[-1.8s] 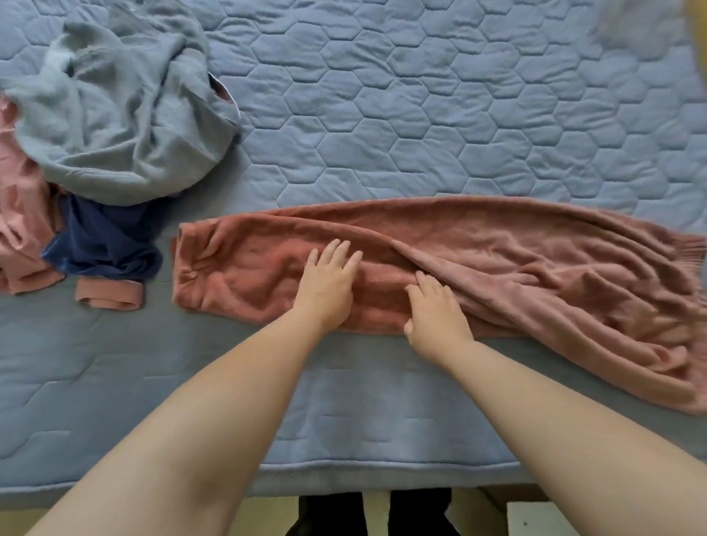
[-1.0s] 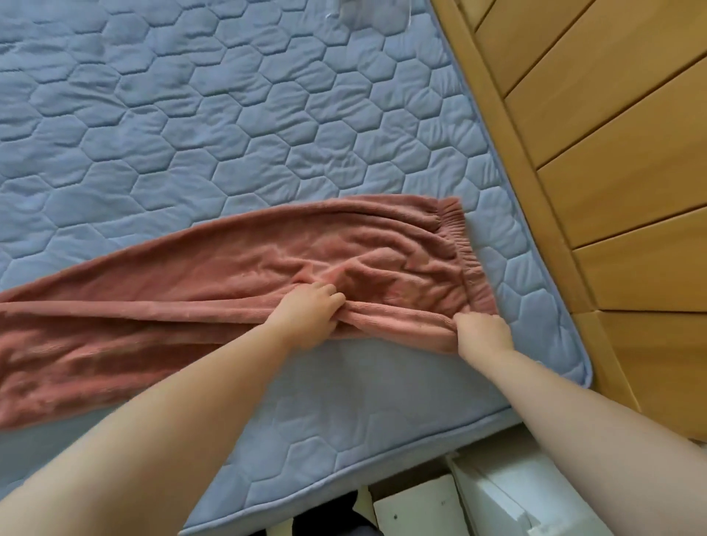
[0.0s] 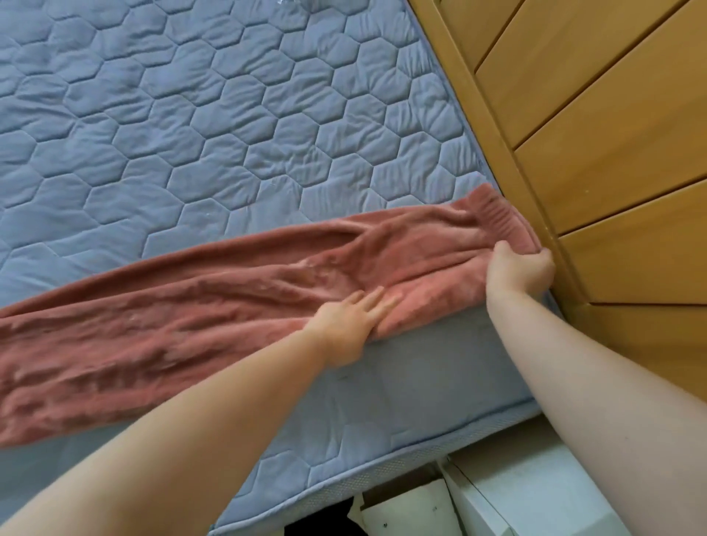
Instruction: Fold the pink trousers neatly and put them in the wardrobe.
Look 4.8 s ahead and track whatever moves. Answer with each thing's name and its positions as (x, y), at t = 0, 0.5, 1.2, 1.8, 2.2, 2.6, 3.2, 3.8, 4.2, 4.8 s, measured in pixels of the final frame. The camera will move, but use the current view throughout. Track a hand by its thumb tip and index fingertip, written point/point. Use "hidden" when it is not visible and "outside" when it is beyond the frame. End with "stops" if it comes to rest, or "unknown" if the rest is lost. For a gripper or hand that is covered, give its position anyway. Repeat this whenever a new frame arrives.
pink fleece trousers: (260, 313) (271, 319) (258, 314) (280, 307) (239, 314) (166, 330) (172, 331) (182, 327) (161, 328) (124, 349)
left hand: (360, 336)/(397, 291) (262, 273)/(261, 265) (357, 317)/(361, 285) (386, 317)/(385, 282) (349, 288)/(353, 265) (257, 269)/(284, 282) (184, 364)/(193, 332) (33, 372)/(13, 344) outside (57, 375)/(52, 319)
right hand: (502, 246)/(522, 248) (389, 240)/(386, 227) (446, 268)/(468, 239) (505, 247)/(515, 246) (440, 236)/(472, 212) (288, 295)/(304, 272) (266, 342)/(278, 300) (179, 348)/(191, 310) (120, 362)/(132, 321) (203, 330)/(211, 294)

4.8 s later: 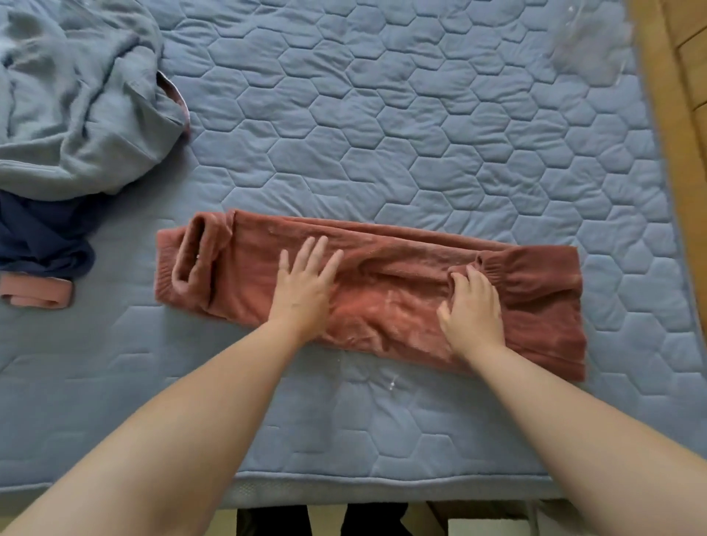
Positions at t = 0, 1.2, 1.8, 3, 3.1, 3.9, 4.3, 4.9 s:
pink fleece trousers: (376, 293) (363, 274) (339, 277) (351, 285) (381, 293) (326, 275) (358, 280) (336, 278)
left hand: (321, 292)/(336, 245) (379, 252)/(373, 266) (383, 300)/(358, 269) (412, 319)/(406, 287) (438, 325)/(442, 292) (286, 270)/(280, 266) (339, 296)/(352, 291) (318, 280)/(274, 237)
right hand: (445, 304)/(456, 277) (444, 282)/(447, 270) (470, 309)/(472, 302) (446, 306)/(448, 306) (479, 301)/(484, 302) (298, 301)/(294, 287) (445, 265)/(426, 268) (374, 275)/(398, 253)

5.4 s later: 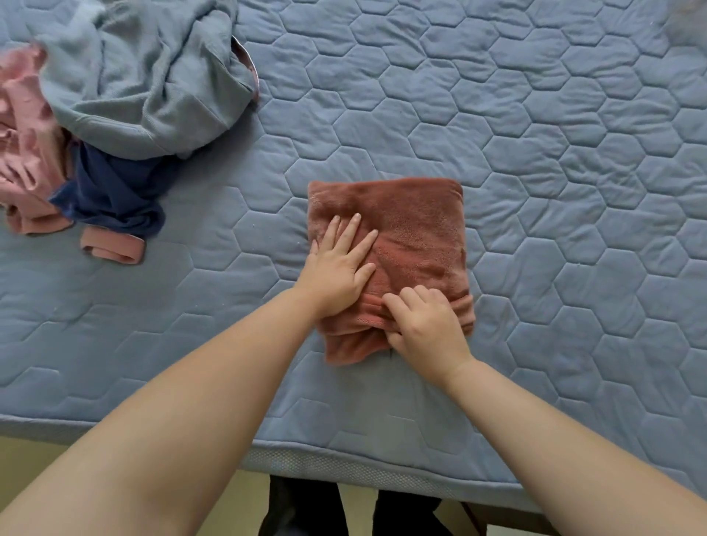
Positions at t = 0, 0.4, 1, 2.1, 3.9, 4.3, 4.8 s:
left hand: (371, 261)/(374, 226) (363, 259)/(371, 227) (334, 264)/(366, 240) (352, 229)/(306, 222) unknown
right hand: (396, 321)/(393, 305) (377, 335)/(376, 342) (361, 372)/(362, 379) (456, 209)/(449, 238) unknown

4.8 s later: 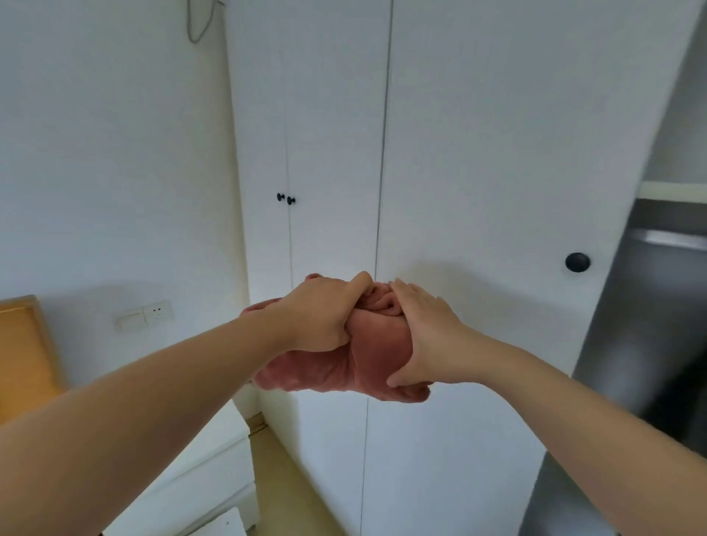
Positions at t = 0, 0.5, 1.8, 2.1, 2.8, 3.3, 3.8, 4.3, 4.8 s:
pink fleece trousers: (348, 348) (463, 355) hidden outside outside outside outside outside outside
left hand: (348, 321)/(359, 298) (472, 316)/(495, 237) unknown
right hand: (386, 383)/(379, 295) (521, 299)/(522, 281) outside outside outside outside outside outside outside

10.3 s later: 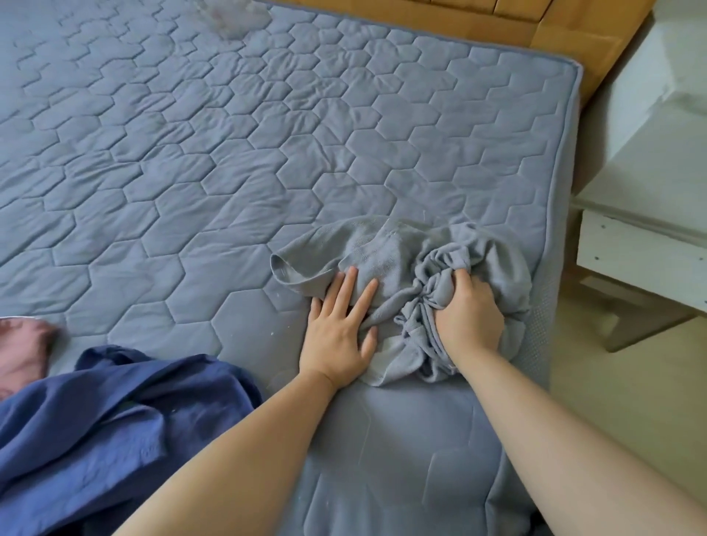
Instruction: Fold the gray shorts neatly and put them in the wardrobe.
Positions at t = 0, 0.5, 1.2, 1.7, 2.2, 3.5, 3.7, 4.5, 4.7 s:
gray shorts: (409, 293) (455, 243) (464, 254) (461, 292) (535, 333) (432, 302) (412, 312) (401, 304) (404, 298)
left hand: (373, 327)/(372, 280) (367, 360)/(354, 304) (378, 359)/(371, 304) (419, 364)/(409, 289) (460, 290)/(460, 292) outside (374, 99)/outside (336, 329)/(348, 286) (393, 363)/(433, 313)
right hand: (438, 291)/(453, 273) (519, 235)/(502, 231) (445, 319)/(443, 306) (506, 329)/(480, 341) (692, 248)/(660, 238) outside (644, 29)/outside (620, 407)/(623, 382) (595, 409)/(593, 401)

